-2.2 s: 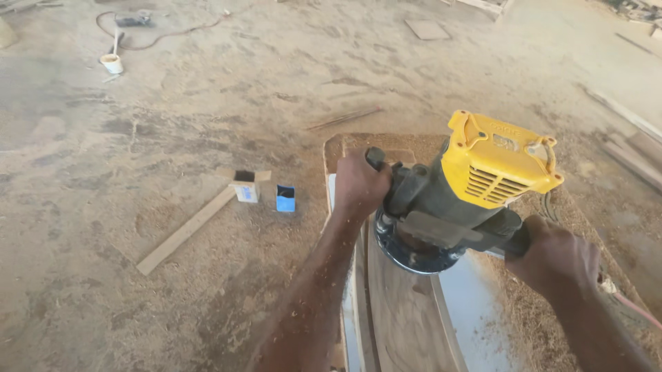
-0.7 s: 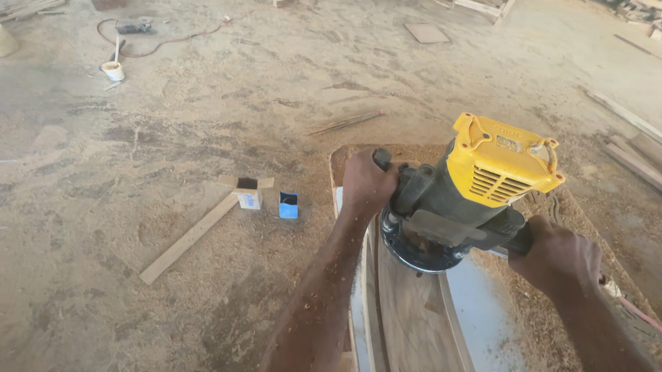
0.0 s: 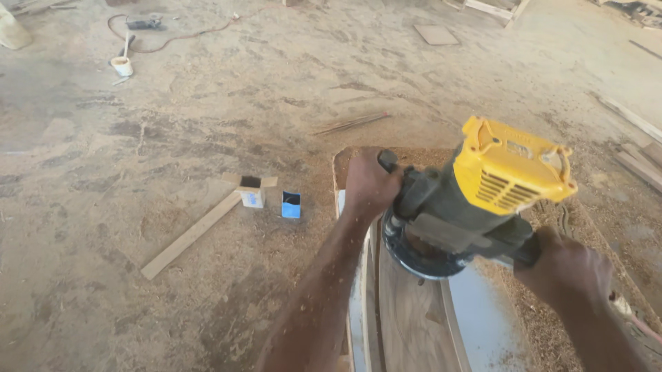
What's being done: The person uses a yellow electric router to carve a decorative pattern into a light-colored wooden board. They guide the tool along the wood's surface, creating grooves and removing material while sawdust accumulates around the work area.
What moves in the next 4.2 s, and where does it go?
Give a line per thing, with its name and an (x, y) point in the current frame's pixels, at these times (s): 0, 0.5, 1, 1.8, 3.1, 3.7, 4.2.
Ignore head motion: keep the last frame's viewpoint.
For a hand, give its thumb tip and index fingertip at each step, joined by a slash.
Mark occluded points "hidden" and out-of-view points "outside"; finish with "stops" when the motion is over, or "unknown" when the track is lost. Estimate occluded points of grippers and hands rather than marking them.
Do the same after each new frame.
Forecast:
yellow and black electric router: (471, 203) (466, 184) (471, 194) (462, 207) (476, 194) (481, 175) (472, 163)
left hand: (397, 167)/(392, 172) (397, 151)/(392, 154) (397, 159)/(391, 158) (385, 166)/(379, 171) (399, 158)/(394, 160) (402, 140)/(398, 141) (398, 129)/(391, 133)
right hand: (521, 257)/(536, 252) (514, 237)/(529, 231) (517, 253)/(534, 246) (512, 266)/(531, 259) (523, 252)/(541, 252) (521, 235)/(542, 230) (517, 226)/(532, 218)

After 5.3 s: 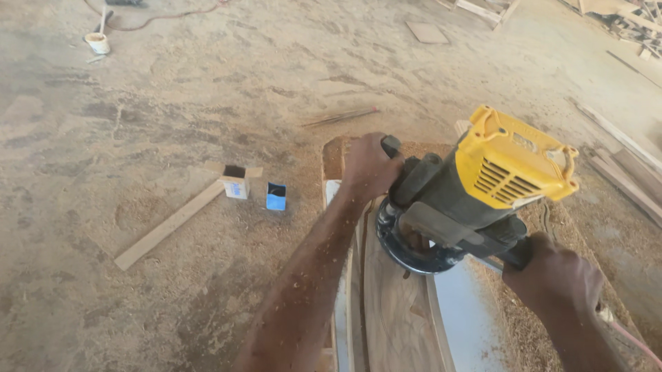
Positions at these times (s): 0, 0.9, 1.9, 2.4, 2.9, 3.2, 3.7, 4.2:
yellow and black electric router: (469, 196) (462, 213) hidden hidden (411, 191) (404, 215) (395, 191) (404, 181)
left hand: (398, 155)/(392, 154) (395, 172)/(390, 176) (367, 143)/(352, 136) unknown
right hand: (508, 260)/(526, 254) (507, 269)/(520, 267) unknown

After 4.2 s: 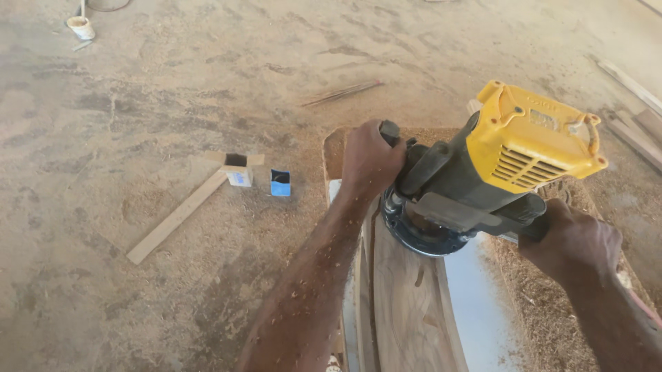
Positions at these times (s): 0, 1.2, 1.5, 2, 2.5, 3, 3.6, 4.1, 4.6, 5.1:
left hand: (402, 138)/(392, 137) (402, 142)/(394, 140) (404, 141)/(394, 140) (402, 144)/(391, 145) (400, 144)/(389, 148) (395, 146)/(387, 148) (394, 146)/(386, 148) (392, 147)/(384, 145) (386, 146)/(378, 145) (385, 148)/(377, 146)

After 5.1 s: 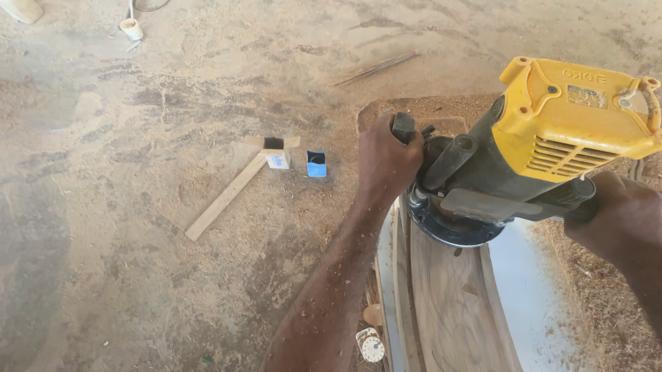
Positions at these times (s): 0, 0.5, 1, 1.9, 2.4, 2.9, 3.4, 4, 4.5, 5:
yellow and black electric router: (516, 159) (513, 160) (509, 162) (507, 166) (509, 167) (508, 167) (506, 168) (512, 168) (511, 160) (526, 160)
left hand: (415, 130)/(407, 129) (414, 131)/(404, 129) (413, 132)/(404, 131) (412, 134)/(404, 132) (413, 134)/(404, 132) (413, 136)/(404, 133) (413, 137)/(404, 134) (411, 138)/(402, 137) (417, 132)/(408, 129) (441, 130)/(433, 131)
right hand: (570, 211)/(587, 192) (566, 209)/(586, 193) (565, 206)/(582, 197) (560, 207)/(577, 190) (557, 205)/(572, 188) (556, 201)/(566, 187) (554, 199)/(555, 185) (556, 207)/(560, 186) (565, 193)/(578, 186) (578, 227)/(599, 218)

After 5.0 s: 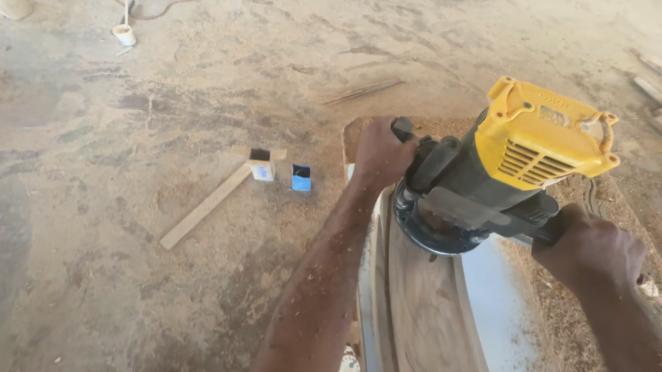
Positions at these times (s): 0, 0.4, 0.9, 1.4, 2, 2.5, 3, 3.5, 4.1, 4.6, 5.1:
yellow and black electric router: (491, 172) (507, 174) (518, 173) (508, 173) (504, 175) (498, 175) (498, 175) (492, 176) stops
left hand: (413, 136)/(406, 138) (430, 136)/(423, 133) (433, 139)/(425, 138) (424, 142)/(414, 141) (421, 145)/(411, 144) (414, 146)/(405, 145) (414, 148)/(405, 146) (410, 147)/(402, 146) stops
right hand: (538, 239)/(557, 232) (549, 240)/(567, 236) (555, 226)/(577, 221) (551, 219)/(569, 213) (547, 216)/(566, 210) (543, 213)/(559, 212) (542, 217)/(558, 211) (539, 216)/(553, 211) (537, 220)/(551, 208) (535, 211)/(550, 209) (534, 220)/(548, 211)

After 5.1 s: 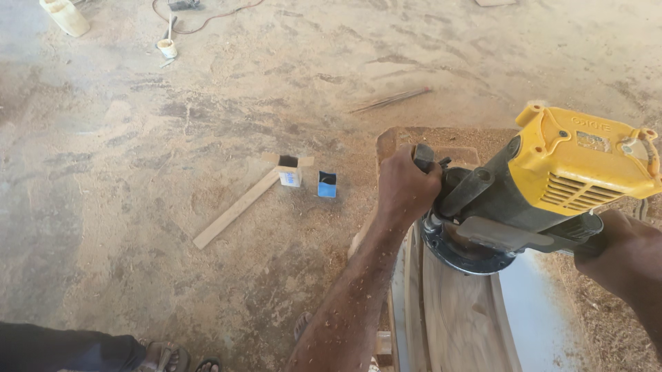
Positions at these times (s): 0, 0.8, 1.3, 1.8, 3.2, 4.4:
yellow and black electric router: (525, 194) (525, 200) (524, 204) (524, 206) (525, 215) (533, 189)
left hand: (433, 161)/(425, 161) (434, 167)/(424, 164) (436, 168)/(425, 161) (434, 170)/(425, 165) (432, 180)/(422, 176) (447, 150)/(440, 149)
right hand: (577, 241)/(593, 232) (576, 242)/(596, 235) (576, 248)/(592, 232) (575, 249)/(588, 234) (576, 249)/(586, 234) (582, 250)/(604, 244)

